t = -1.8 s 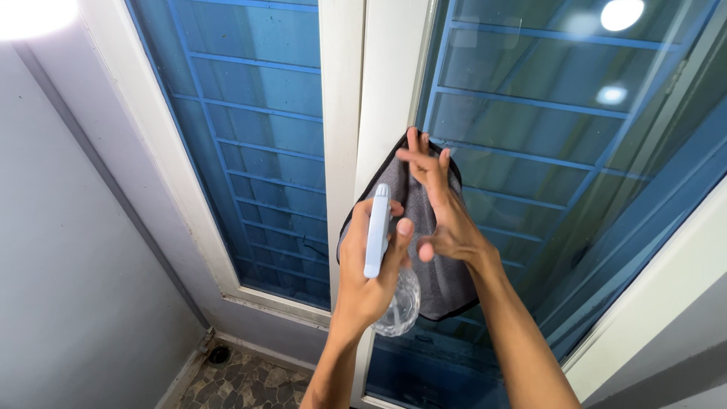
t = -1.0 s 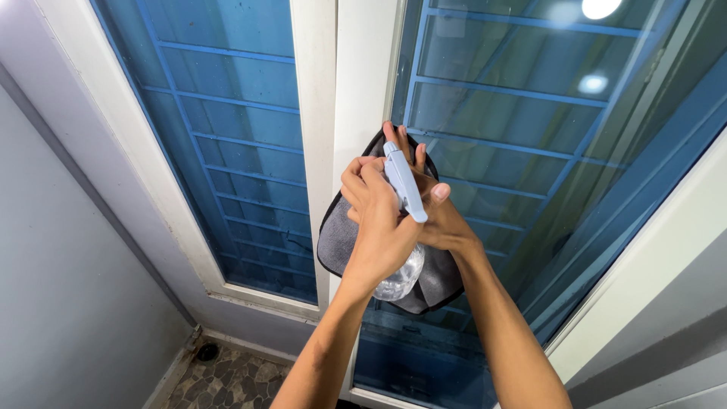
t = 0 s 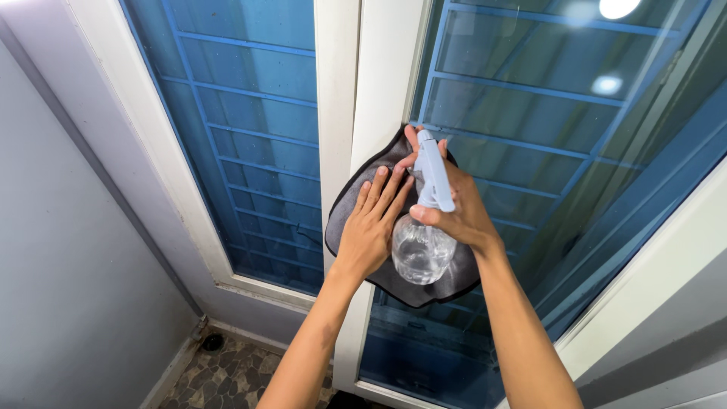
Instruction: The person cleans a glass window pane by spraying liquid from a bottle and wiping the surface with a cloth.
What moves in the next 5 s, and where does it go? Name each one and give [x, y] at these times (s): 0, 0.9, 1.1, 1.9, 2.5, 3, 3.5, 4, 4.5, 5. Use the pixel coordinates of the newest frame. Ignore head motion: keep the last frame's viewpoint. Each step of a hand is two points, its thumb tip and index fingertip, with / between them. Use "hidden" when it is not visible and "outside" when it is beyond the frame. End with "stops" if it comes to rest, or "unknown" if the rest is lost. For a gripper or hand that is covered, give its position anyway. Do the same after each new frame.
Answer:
gray and yellow microfiber cloth: [395, 222] [401, 210] [407, 196] [414, 199] [414, 236] [429, 225] [494, 223] [582, 208] [604, 210] [620, 222]
clear spray bottle with pale blue trigger: [426, 219] [507, 288] [503, 307] [508, 294] [514, 310] [556, 326] [594, 340] [643, 361] [658, 378] [665, 382]
left hand: [393, 215]/[409, 178] [447, 202]/[443, 162] [457, 184]/[451, 140] [464, 194]/[453, 150] [463, 228]/[456, 190] [487, 221]/[482, 182] [562, 224]/[563, 183] [677, 214]/[673, 160] [714, 223]/outside [711, 276]/outside
right hand: [417, 209]/[404, 167] [541, 256]/[514, 233] [511, 263]/[514, 249] [516, 255]/[511, 237] [515, 262]/[521, 245] [566, 272]/[557, 255] [613, 287]/[604, 269] [680, 311]/[664, 290] [706, 335]/[676, 308] [726, 352]/[691, 319]

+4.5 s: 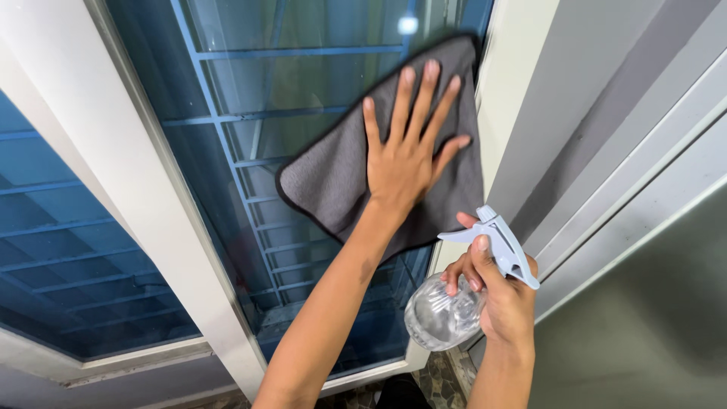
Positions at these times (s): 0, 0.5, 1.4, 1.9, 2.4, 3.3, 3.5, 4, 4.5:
gray and yellow microfiber cloth: [392, 153] [409, 159] [417, 112] [419, 131] [426, 127] [363, 101] [360, 138] [314, 154] [244, 167]
clear spray bottle with pale blue trigger: [463, 284] [469, 285] [478, 285] [525, 246] [552, 184] [529, 181] [513, 172] [471, 167] [402, 175]
left hand: [467, 137]/[456, 84] [481, 180]/[506, 114] [484, 149]/[527, 94] [480, 167]/[519, 120] [474, 165]/[517, 126] [426, 138]/[457, 87] [414, 164]/[446, 114] [379, 178]/[403, 126] [306, 157]/[268, 92]
right hand: [479, 236]/[462, 219] [493, 243]/[474, 223] [504, 236]/[490, 224] [535, 181]/[527, 168] [553, 106]/[543, 103] [521, 105]/[510, 106] [498, 95]/[492, 89] [452, 99]/[446, 92] [374, 110]/[372, 100]

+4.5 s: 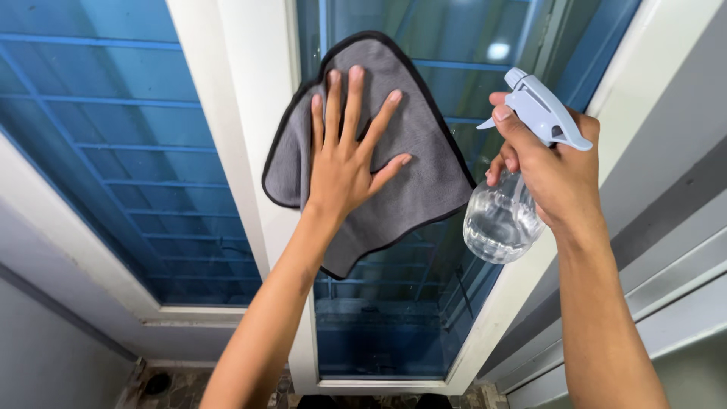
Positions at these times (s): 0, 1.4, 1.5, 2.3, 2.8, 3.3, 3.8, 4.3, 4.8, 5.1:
gray and yellow microfiber cloth: [361, 153] [307, 154] [307, 133] [327, 175] [311, 179] [311, 237] [318, 237] [300, 166] [288, 156] [296, 201]
clear spray bottle with pale blue trigger: [515, 176] [475, 213] [480, 216] [483, 243] [451, 252] [432, 259] [416, 258] [415, 266] stops
left hand: [414, 152]/[397, 89] [361, 141]/[322, 82] [364, 122]/[328, 62] [373, 161]/[348, 111] [360, 168]/[340, 120] [357, 221]/[338, 188] [362, 222]/[341, 187] [346, 156]/[326, 109] [330, 139]/[309, 91] [327, 180]/[294, 146]
right hand: [499, 110]/[494, 103] [459, 156]/[453, 147] [463, 158]/[457, 152] [471, 190]/[464, 181] [431, 203]/[424, 195] [414, 209]/[410, 204] [399, 208]/[396, 202] [403, 214]/[400, 208] stops

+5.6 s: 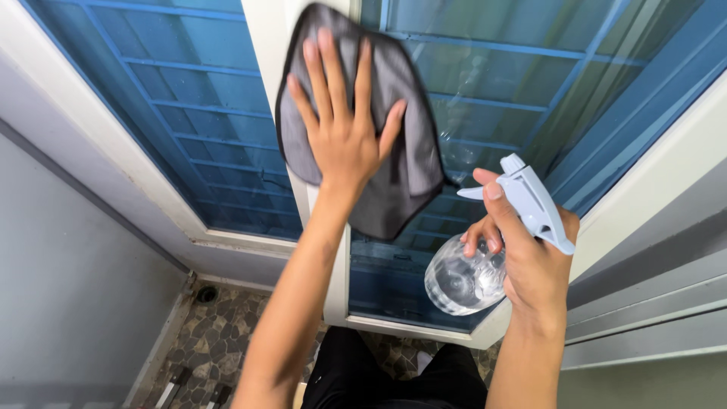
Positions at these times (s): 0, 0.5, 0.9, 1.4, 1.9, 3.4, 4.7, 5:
gray and yellow microfiber cloth: [359, 123] [384, 154] [431, 177] [507, 181] [571, 193] [611, 185] [474, 173] [424, 202]
clear spray bottle with pale blue trigger: [485, 243] [522, 263] [576, 272] [634, 293] [659, 305] [675, 313] [590, 288] [543, 279]
left hand: [400, 98]/[361, 49] [426, 131]/[384, 89] [499, 157]/[488, 113] [590, 171]/[584, 122] [664, 195]/[672, 148] [691, 204]/outside [529, 179]/[559, 131] [465, 187]/[444, 149]
right hand: [490, 185]/[480, 176] [542, 204]/[532, 194] [599, 213]/[588, 203] [667, 232]/[653, 222] [693, 245]/[678, 233] [706, 251]/[689, 239] [611, 228]/[602, 217] [554, 219]/[549, 210]

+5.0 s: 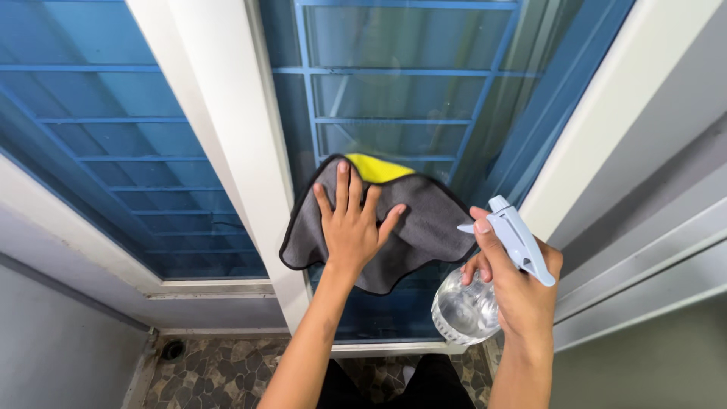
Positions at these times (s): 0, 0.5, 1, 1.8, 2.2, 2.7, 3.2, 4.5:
gray and yellow microfiber cloth: [369, 222] [317, 225] [298, 197] [270, 272] [280, 271] [302, 269] [345, 260] [388, 252]
clear spray bottle with pale blue trigger: [482, 278] [424, 284] [407, 286] [383, 291] [396, 294] [437, 292] [495, 292] [596, 282]
left hand: [405, 200]/[379, 168] [348, 197]/[302, 163] [337, 166]/[294, 130] [255, 264]/[232, 236] [262, 266]/[243, 234] [287, 264]/[267, 229] [330, 254]/[310, 219] [382, 240]/[362, 201]
right hand: [481, 222]/[477, 213] [416, 230]/[412, 219] [405, 231]/[398, 228] [363, 236]/[359, 240] [373, 240]/[371, 243] [429, 234]/[422, 235] [499, 234]/[491, 231] [629, 217]/[613, 215]

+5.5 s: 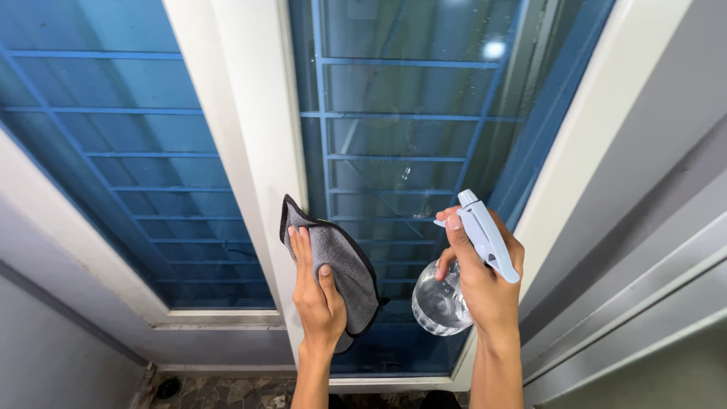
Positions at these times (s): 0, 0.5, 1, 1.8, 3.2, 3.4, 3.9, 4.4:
gray and yellow microfiber cloth: [332, 270] [300, 281] [293, 285] [303, 286] [328, 275] [305, 245] [314, 248] [318, 221]
clear spray bottle with pale blue trigger: [457, 270] [400, 274] [387, 283] [406, 304] [469, 312] [434, 308] [414, 307] [415, 308]
left hand: [321, 262]/[302, 231] [287, 273]/[265, 244] [280, 276]/[256, 248] [292, 276]/[270, 249] [320, 263]/[295, 237] [308, 232]/[283, 203] [329, 221]/[310, 208] [345, 199]/[323, 173]
right hand: [452, 217]/[445, 220] [387, 223]/[383, 226] [367, 235]/[363, 239] [392, 259]/[386, 261] [465, 269]/[458, 269] [427, 267]/[422, 268] [405, 265]/[400, 266] [404, 268]/[400, 268]

